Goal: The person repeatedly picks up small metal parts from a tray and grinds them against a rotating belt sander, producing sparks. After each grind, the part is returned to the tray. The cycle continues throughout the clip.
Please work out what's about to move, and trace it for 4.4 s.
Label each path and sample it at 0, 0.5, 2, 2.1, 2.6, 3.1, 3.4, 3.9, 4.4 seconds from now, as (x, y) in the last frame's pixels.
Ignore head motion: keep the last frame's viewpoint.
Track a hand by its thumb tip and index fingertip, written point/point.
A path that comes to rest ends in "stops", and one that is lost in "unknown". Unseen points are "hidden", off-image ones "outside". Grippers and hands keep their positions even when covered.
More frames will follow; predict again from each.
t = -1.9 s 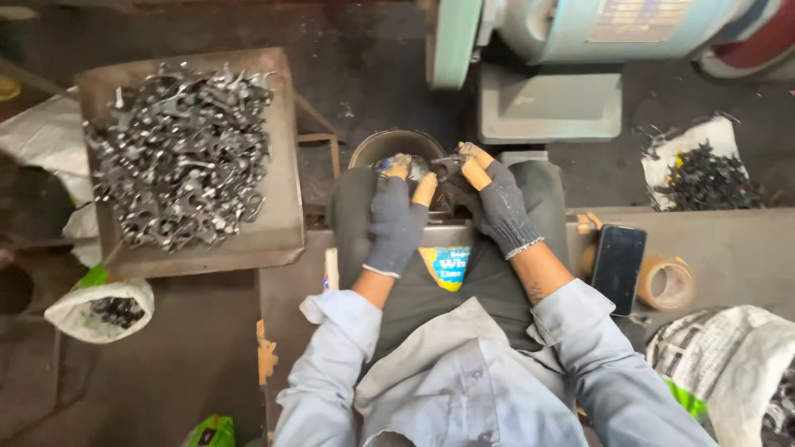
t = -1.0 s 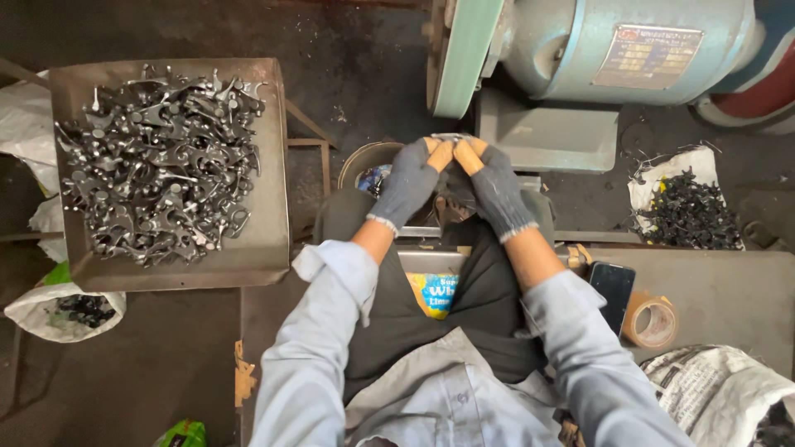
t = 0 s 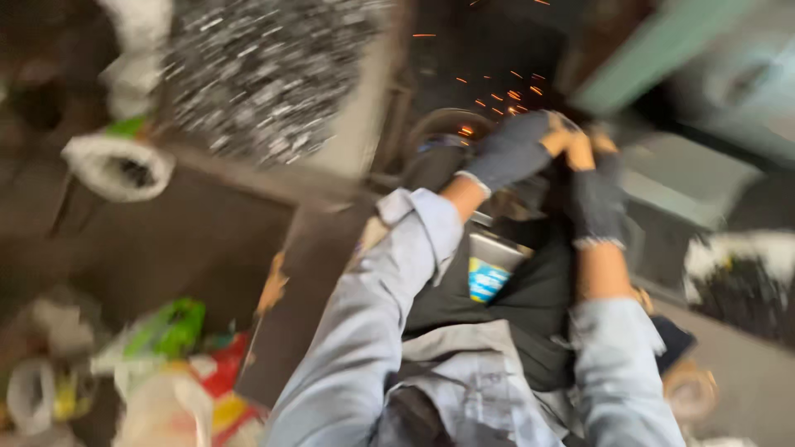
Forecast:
small forked metal part: hidden hidden (563, 129) (556, 114) (576, 119) (309, 128) hidden hidden hidden
small forked metal part: hidden hidden hidden hidden hidden hidden hidden (394, 114) (534, 259)
left hand: (560, 140)/(555, 132) (333, 154)/(334, 154) (556, 145)/(556, 150) (549, 128)/(555, 126) (576, 122)/(579, 121) (322, 143)/(317, 131) (332, 145)/(324, 128) (424, 155)/(410, 123) (518, 270)/(531, 258)
right hand: (571, 148)/(580, 135) (464, 224)/(478, 194) (576, 145)/(562, 139) (570, 124)/(552, 124) (585, 130)/(571, 134) (500, 205)/(513, 177) (467, 224)/(476, 193) (483, 217)/(487, 187) (539, 265)/(533, 222)

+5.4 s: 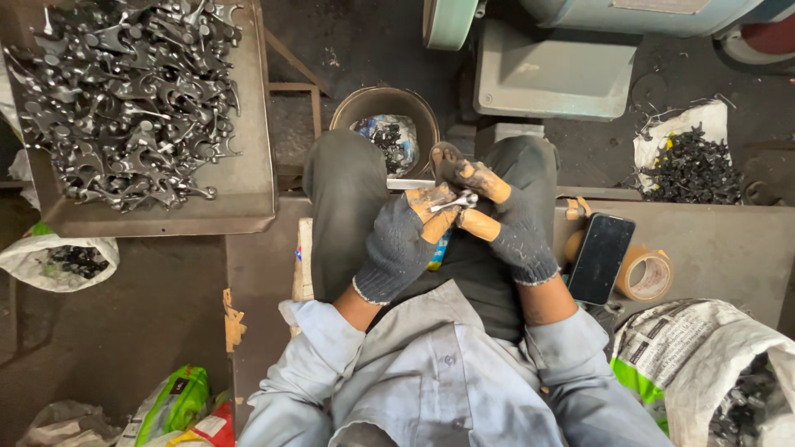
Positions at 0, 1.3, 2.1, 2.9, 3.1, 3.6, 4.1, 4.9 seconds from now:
small forked metal part: (456, 201) (432, 56) (452, 54) (476, 282) (459, 258) (409, 217) (429, 252) hidden
left hand: (450, 217)/(450, 202) (428, 80)/(433, 67) (453, 71)/(452, 63) (468, 286)/(469, 276) (450, 262)/(449, 244) (435, 266)/(423, 225) (443, 295)/(431, 250) (221, 171)/(213, 163)
right hand: (462, 220)/(459, 179) (445, 59)/(433, 73) (466, 63)/(453, 62) (478, 290)/(476, 241) (464, 273)/(471, 224) (540, 307)/(476, 232) (525, 298)/(459, 273) (386, 183)/(389, 173)

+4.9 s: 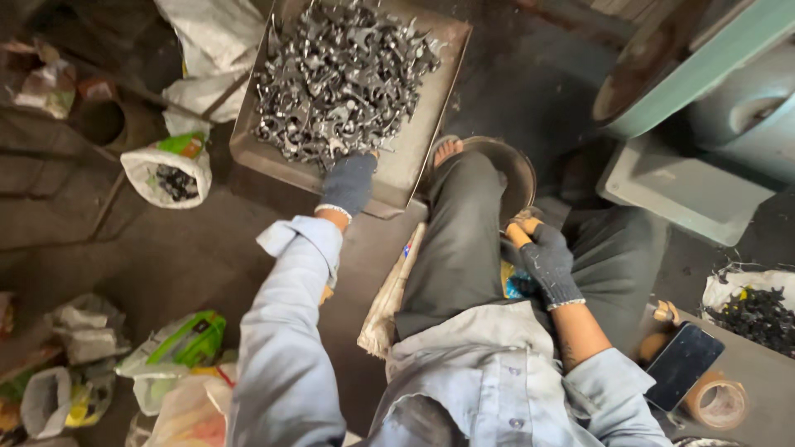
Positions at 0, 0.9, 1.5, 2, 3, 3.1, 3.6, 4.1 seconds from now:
small forked metal part: hidden (578, 212) (592, 148) (590, 149) hidden hidden hidden hidden
small forked metal part: hidden hidden hidden hidden hidden hidden (544, 181) (596, 178)
left hand: (375, 168)/(370, 159) (574, 220)/(569, 219) (591, 158)/(592, 164) (581, 158)/(575, 156) (398, 160)/(389, 155) (409, 157)/(398, 154) (526, 187)/(522, 161) (590, 189)/(589, 196)
right hand: (513, 230)/(516, 223) (593, 226)/(577, 221) (606, 158)/(588, 167) (603, 154)/(585, 165) (528, 223)/(536, 208) (513, 226)/(521, 207) (546, 206)/(542, 192) (606, 186)/(587, 183)

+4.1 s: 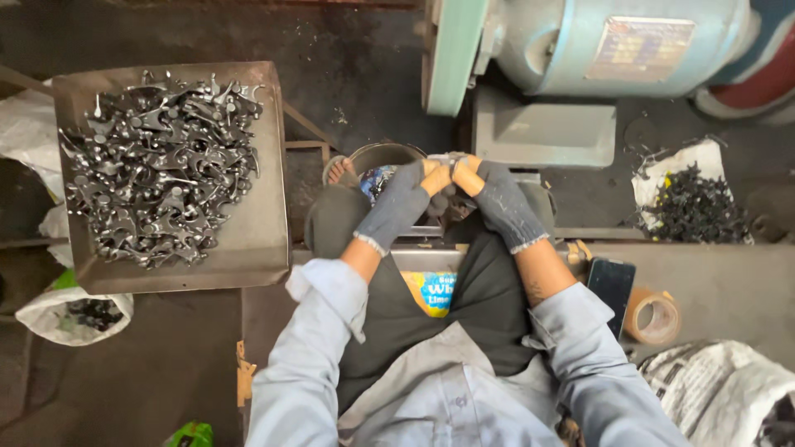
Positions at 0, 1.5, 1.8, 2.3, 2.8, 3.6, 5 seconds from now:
small forked metal part: hidden hidden (402, 201) (449, 162) (443, 126) hidden hidden
left hand: (446, 173)/(451, 178) (247, 163)/(246, 160) (380, 190)/(383, 181) (439, 175)/(444, 175) (444, 136)/(445, 136) (262, 163)/(260, 163) (328, 176)/(320, 163)
right hand: (457, 164)/(444, 166) (396, 231)/(400, 202) (416, 201)/(419, 169) (459, 170)/(451, 172) (451, 127)/(442, 140) (412, 219)/(419, 193) (387, 215)/(380, 201)

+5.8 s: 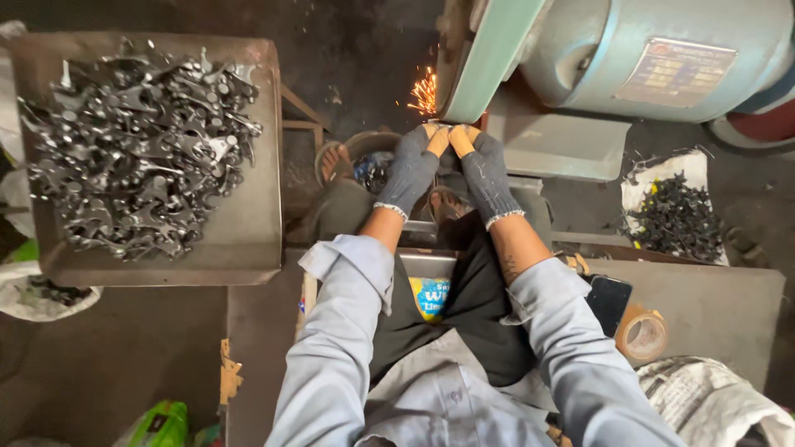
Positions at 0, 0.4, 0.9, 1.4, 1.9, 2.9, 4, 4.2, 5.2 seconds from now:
small forked metal part: (443, 124) (464, 126) hidden hidden hidden hidden hidden hidden hidden
small forked metal part: hidden hidden hidden (401, 186) (454, 221) (466, 124) hidden hidden hidden
small forked metal part: hidden hidden hidden hidden hidden hidden (434, 200) (457, 191) (460, 127)
left hand: (447, 132)/(449, 131) (466, 132)/(468, 131) (266, 116)/(266, 117) (397, 197)/(381, 159) (452, 227)/(454, 232) (465, 133)/(459, 137) (432, 213)/(433, 168) (455, 204)/(445, 181) (453, 145)/(451, 138)
right hand: (456, 128)/(445, 135) (475, 129)/(464, 135) (399, 234)/(404, 209) (411, 195)/(396, 190) (462, 231)/(459, 199) (474, 130)/(462, 135) (439, 214)/(431, 195) (471, 199)/(463, 181) (468, 132)/(457, 138)

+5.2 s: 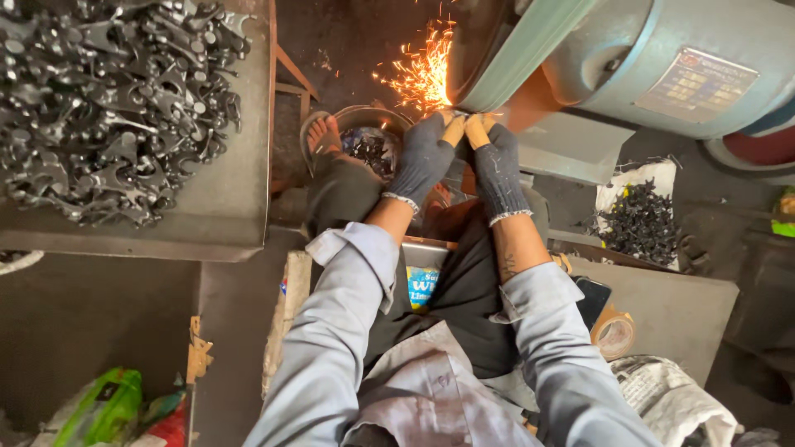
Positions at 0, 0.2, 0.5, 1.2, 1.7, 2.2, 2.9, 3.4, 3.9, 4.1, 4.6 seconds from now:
small forked metal part: (463, 113) (474, 112) (446, 138) hidden hidden hidden hidden hidden hidden hidden hidden
small forked metal part: hidden hidden hidden (300, 124) (445, 168) (445, 109) (470, 107) hidden hidden hidden hidden
small forked metal part: hidden hidden hidden hidden hidden hidden hidden hidden (437, 213) (442, 187) (443, 112)
left hand: (453, 131)/(451, 122) (468, 122)/(467, 118) (429, 137)/(419, 120) (303, 136)/(292, 119) (442, 179)/(443, 177) (437, 132)/(441, 117) (469, 119)/(459, 121) (258, 83)/(256, 80) (439, 227)/(435, 212) (441, 192)/(438, 199) (441, 122)/(450, 120)
right hand: (473, 119)/(459, 123) (482, 117)/(470, 125) (469, 146)/(474, 131) (388, 217)/(391, 186) (456, 176)/(442, 175) (457, 117)/(445, 125) (477, 122)/(472, 117) (394, 226)/(400, 198) (448, 190)/(431, 198) (453, 200)/(439, 196) (458, 116)/(446, 124)

